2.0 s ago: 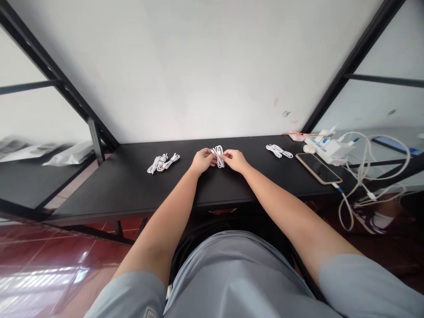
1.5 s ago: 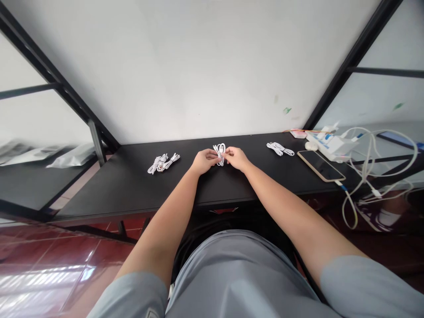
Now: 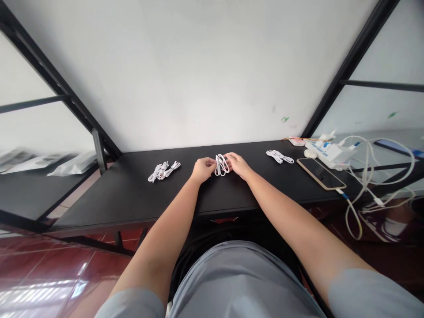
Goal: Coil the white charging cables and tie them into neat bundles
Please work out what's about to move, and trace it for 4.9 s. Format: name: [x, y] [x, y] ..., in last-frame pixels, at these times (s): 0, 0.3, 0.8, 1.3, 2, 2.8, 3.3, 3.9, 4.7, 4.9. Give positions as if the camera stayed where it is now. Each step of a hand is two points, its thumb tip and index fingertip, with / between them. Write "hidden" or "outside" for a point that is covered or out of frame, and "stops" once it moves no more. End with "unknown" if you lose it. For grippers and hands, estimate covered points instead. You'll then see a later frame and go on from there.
white charging cable: [221, 165] [221, 165] [220, 165] [213, 165] [220, 164] [221, 164] [220, 166] [222, 163] [227, 157] [224, 161]
left hand: [218, 165]/[217, 165] [219, 164]/[216, 166] [216, 166]/[216, 165] [216, 166]/[212, 165] [218, 167]/[208, 168] [218, 167]/[209, 169] [219, 167]/[212, 171] [217, 166]/[216, 168] [205, 163]/[202, 162] [205, 161]/[201, 159]
right hand: [225, 156]/[223, 158] [218, 168]/[221, 160] [221, 171]/[220, 161] [221, 168]/[219, 160] [220, 169]/[218, 161] [221, 169]/[218, 161] [220, 166]/[219, 159] [219, 167]/[219, 160] [227, 156]/[228, 155] [228, 154]/[227, 155]

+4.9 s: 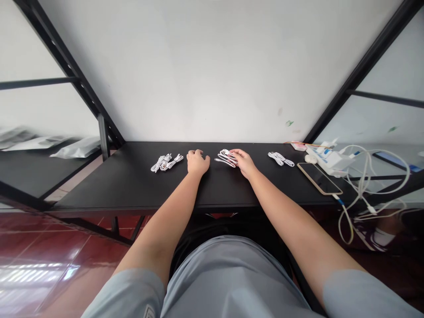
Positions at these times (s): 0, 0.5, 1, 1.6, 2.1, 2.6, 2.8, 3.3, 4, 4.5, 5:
left hand: [208, 157]/[204, 154] [227, 161]/[215, 155] [228, 160]/[218, 163] [223, 150]/[226, 158] [219, 154]/[219, 156] [216, 154]/[211, 153] [209, 151]/[213, 154] [215, 152]/[216, 156] [211, 153]/[213, 157] [208, 150]/[211, 157] [192, 146]/[197, 149]
right hand: [231, 152]/[230, 153] [235, 151]/[236, 150] [232, 153]/[233, 149] [232, 154]/[233, 150] [225, 160]/[225, 158] [230, 158]/[230, 157] [230, 155]/[229, 157] [225, 163]/[225, 161] [226, 166]/[225, 165] [231, 158]/[227, 157] [252, 147]/[251, 143]

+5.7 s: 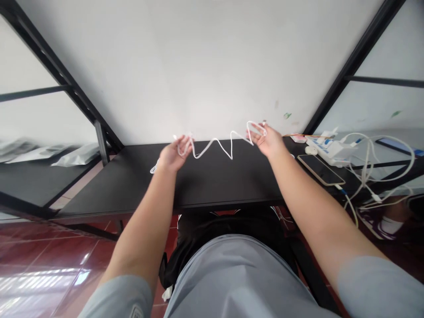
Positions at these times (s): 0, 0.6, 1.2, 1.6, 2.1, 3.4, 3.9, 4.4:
white charging cable: [219, 146] [220, 158] [221, 158] [224, 154] [221, 162] [221, 165] [221, 161] [224, 163]
left hand: [180, 139]/[183, 135] [204, 147]/[208, 146] [208, 146]/[210, 144] [216, 149]/[217, 148] [214, 148]/[214, 144] [208, 146]/[211, 151] [220, 163]/[209, 162] [223, 178]/[214, 169]
right hand: [265, 121]/[261, 125] [235, 142]/[230, 145] [230, 147]/[227, 145] [230, 149]/[226, 146] [229, 147]/[225, 149] [236, 143]/[233, 149] [234, 154]/[233, 161] [238, 147]/[237, 158]

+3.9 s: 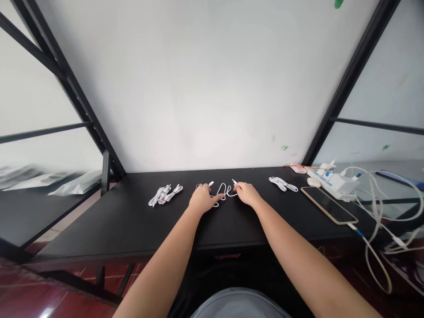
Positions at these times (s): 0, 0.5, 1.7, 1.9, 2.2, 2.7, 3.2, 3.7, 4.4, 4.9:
white charging cable: [223, 192] [226, 194] [228, 189] [225, 190] [224, 183] [221, 185] [217, 184] [218, 186] stops
left hand: [222, 194]/[211, 193] [225, 213]/[215, 201] [223, 217]/[220, 193] [222, 208]/[216, 200] [215, 186]/[210, 195] [220, 189]/[211, 192] [226, 191]/[214, 184] [225, 189]/[221, 196] stops
right hand: [236, 185]/[234, 192] [240, 178]/[239, 189] [250, 170]/[247, 182] [243, 173]/[238, 181] [242, 175]/[238, 182] [232, 180]/[230, 185] [225, 186]/[221, 189] [224, 189]/[221, 193] [220, 192]/[219, 198] [215, 201]/[217, 196]

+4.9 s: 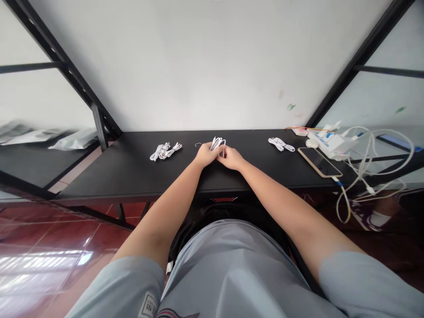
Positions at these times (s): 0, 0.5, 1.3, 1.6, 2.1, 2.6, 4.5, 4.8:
white charging cable: [217, 145] [219, 145] [178, 137] [180, 136] [190, 136] [208, 137] [217, 142] [216, 142]
small twist tie: [198, 144] [198, 144] [198, 144] [198, 144] [201, 143] [220, 141] [219, 143] hidden
left hand: [225, 148]/[220, 151] [221, 152]/[218, 152] [183, 131]/[194, 142] [187, 134]/[191, 141] [196, 138]/[198, 143] [211, 143]/[211, 147] [220, 148]/[220, 153] [217, 146]/[217, 152]
right hand: [215, 157]/[216, 154] [220, 155]/[215, 149] [205, 150]/[204, 145] [198, 147]/[199, 142] [200, 148]/[201, 150] [220, 139]/[222, 138] [218, 142]/[218, 144] [221, 141]/[218, 142]

